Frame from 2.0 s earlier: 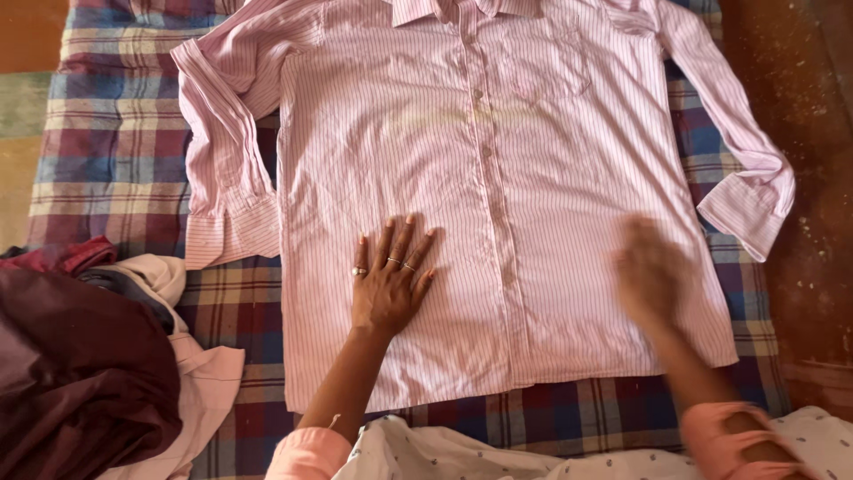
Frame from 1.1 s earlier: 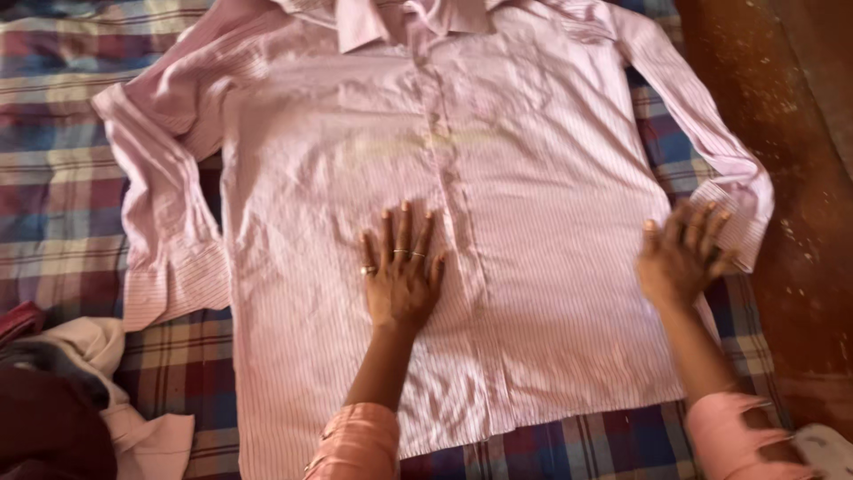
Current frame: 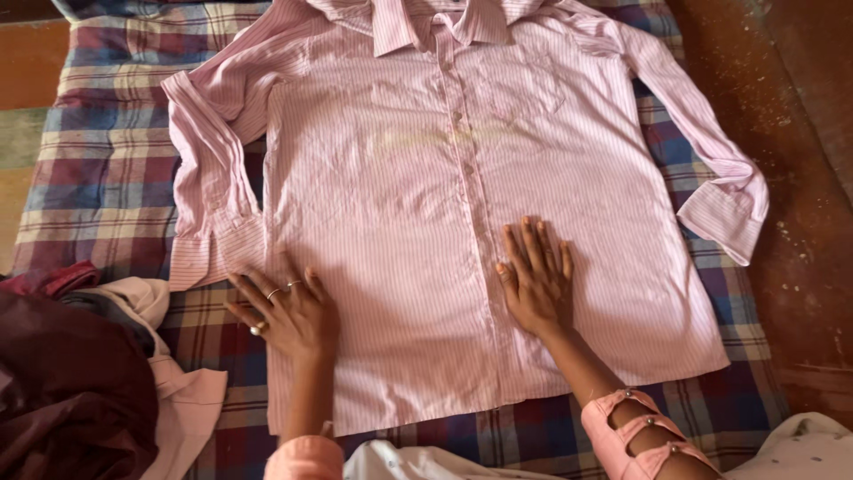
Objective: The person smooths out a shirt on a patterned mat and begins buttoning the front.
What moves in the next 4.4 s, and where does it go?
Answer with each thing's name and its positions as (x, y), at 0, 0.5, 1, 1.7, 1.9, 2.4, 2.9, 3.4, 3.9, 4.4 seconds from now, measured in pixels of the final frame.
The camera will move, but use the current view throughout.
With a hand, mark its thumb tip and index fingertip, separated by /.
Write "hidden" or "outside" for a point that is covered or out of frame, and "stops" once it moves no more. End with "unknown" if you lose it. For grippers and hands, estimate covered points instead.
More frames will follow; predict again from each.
left hand: (321, 266)/(278, 247) (412, 281)/(399, 242) (468, 293)/(452, 269) (345, 294)/(322, 294) (449, 271)/(438, 232) (418, 272)/(402, 234) stops
right hand: (500, 265)/(508, 226) (498, 265)/(505, 226) (494, 268)/(504, 228) (495, 259)/(503, 220) (496, 261)/(504, 221) (617, 268)/(626, 233) (522, 304)/(527, 262) (558, 306)/(562, 265) (610, 264)/(632, 231) (563, 255)/(567, 217)

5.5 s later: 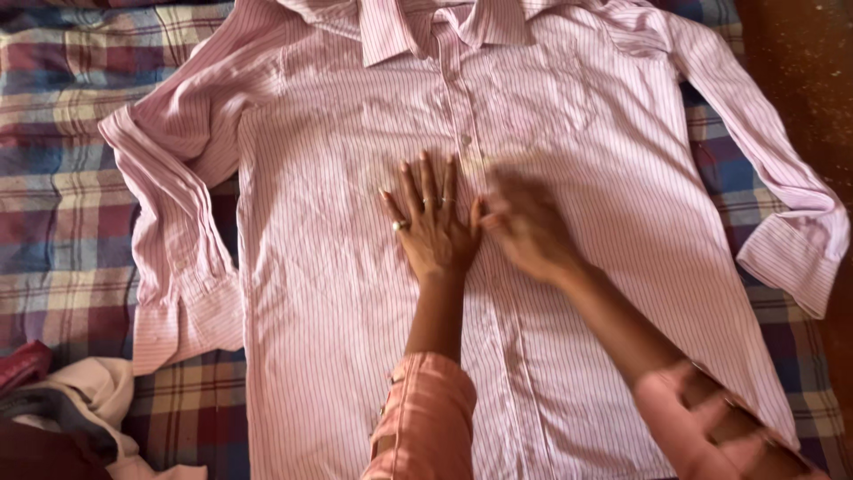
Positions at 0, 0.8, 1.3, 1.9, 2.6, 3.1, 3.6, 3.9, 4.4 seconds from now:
pink striped button-up shirt: (482, 224) (479, 233) (474, 232) (472, 230) (470, 229) (464, 228) (477, 235) stops
left hand: (483, 204)/(447, 158) (479, 203)/(457, 162) (347, 201)/(327, 164) (410, 210)/(405, 180) (383, 165)/(378, 139) (418, 129)/(406, 87) (424, 122)/(412, 77) (422, 123)/(408, 75) (380, 61)/(352, 22)
right hand: (504, 223)/(506, 182) (471, 186)/(475, 138) (469, 181)/(466, 141) (470, 181)/(466, 139) (470, 180)/(467, 138) (453, 174)/(454, 124) (587, 122)/(599, 84) (538, 120)/(542, 80) (543, 116)/(550, 74)

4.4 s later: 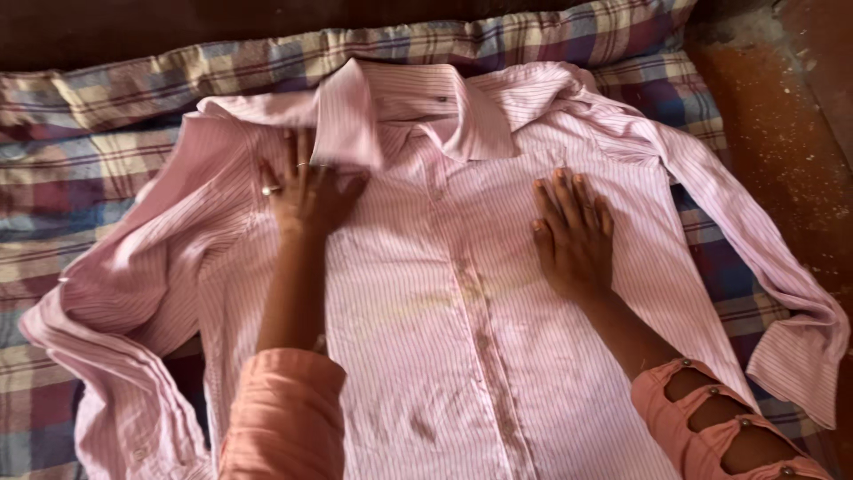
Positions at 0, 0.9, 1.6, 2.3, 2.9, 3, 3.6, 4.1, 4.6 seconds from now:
left hand: (368, 172)/(338, 135) (411, 252)/(394, 204) (365, 233)/(336, 191) (251, 216)/(190, 187) (257, 228)/(203, 206) (232, 231)/(168, 215) (226, 251)/(176, 217) (293, 254)/(260, 215) (411, 303)/(398, 256)

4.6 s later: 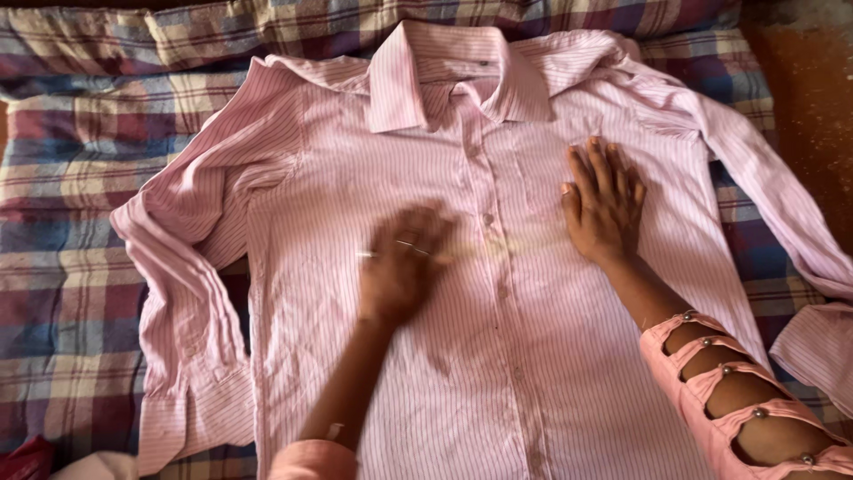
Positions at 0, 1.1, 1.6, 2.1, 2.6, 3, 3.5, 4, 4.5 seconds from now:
pink striped button-up shirt: (504, 301) (508, 298) (511, 297) (513, 298) (510, 297) (511, 289) (510, 287) (510, 302) (532, 294)
left hand: (447, 260)/(437, 215) (501, 271)/(497, 222) (503, 269)/(500, 218) (504, 272)/(502, 222) (506, 271)/(503, 219) (490, 247)/(463, 195) (489, 245)/(460, 198) (538, 319)/(507, 270) (525, 345)/(496, 298)
right hand: (567, 188)/(574, 149) (499, 236)/(501, 190) (623, 206)/(645, 174) (673, 218)/(707, 184) (605, 242)/(624, 199) (560, 262)/(574, 221) (608, 283)/(628, 246) (702, 302)/(731, 267) (639, 339)/(657, 295)

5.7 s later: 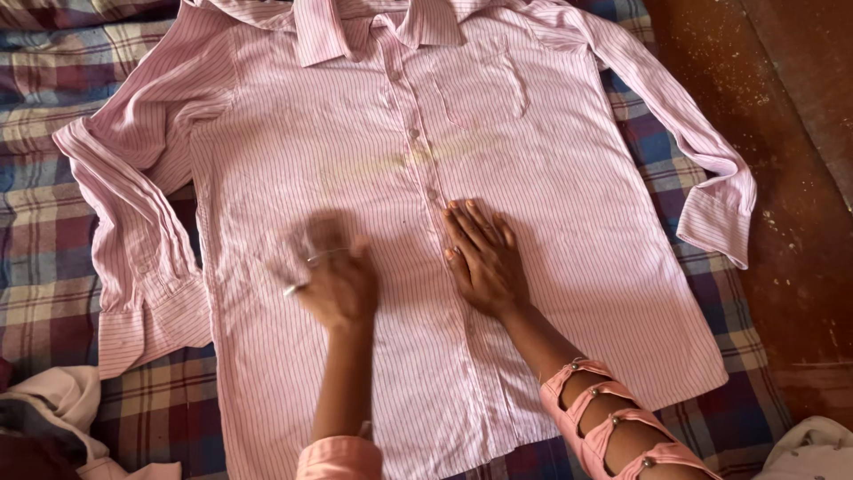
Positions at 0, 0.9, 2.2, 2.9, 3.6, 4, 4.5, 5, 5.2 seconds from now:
left hand: (379, 239)/(341, 211) (417, 253)/(402, 214) (365, 294)/(359, 254) (440, 273)/(421, 232) (436, 275)/(416, 235) (428, 289)/(420, 250) (427, 291)/(417, 254) (315, 324)/(282, 296) (410, 309)/(388, 275)
right hand: (451, 249)/(449, 210) (456, 254)/(450, 215) (458, 254)/(452, 215) (452, 250)/(448, 212) (497, 288)/(498, 249) (617, 261)/(634, 225) (541, 293)/(539, 253) (600, 274)/(606, 238) (598, 276)/(606, 240)

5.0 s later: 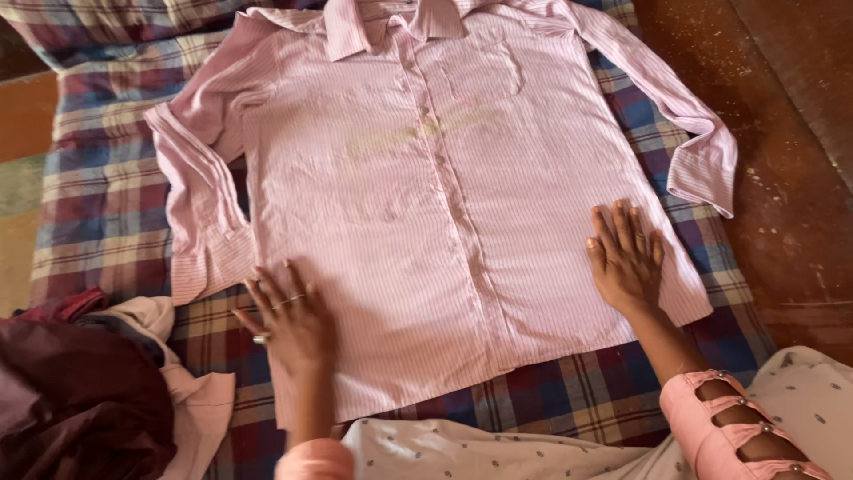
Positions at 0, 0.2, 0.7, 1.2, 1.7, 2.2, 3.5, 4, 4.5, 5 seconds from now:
left hand: (325, 283)/(298, 257) (411, 272)/(391, 240) (330, 265)/(286, 248) (363, 268)/(343, 234) (320, 274)/(289, 250) (326, 269)/(291, 248) (309, 291)/(280, 270) (327, 266)/(304, 239) (394, 224)/(382, 191) (386, 193)/(371, 162)
right hand: (591, 243)/(597, 210) (590, 246)/(597, 213) (587, 246)/(595, 212) (586, 246)/(594, 212) (487, 258)/(494, 217) (565, 254)/(582, 221) (590, 241)/(614, 211) (578, 226)/(583, 196) (504, 218)/(498, 186) (482, 191)/(485, 155)

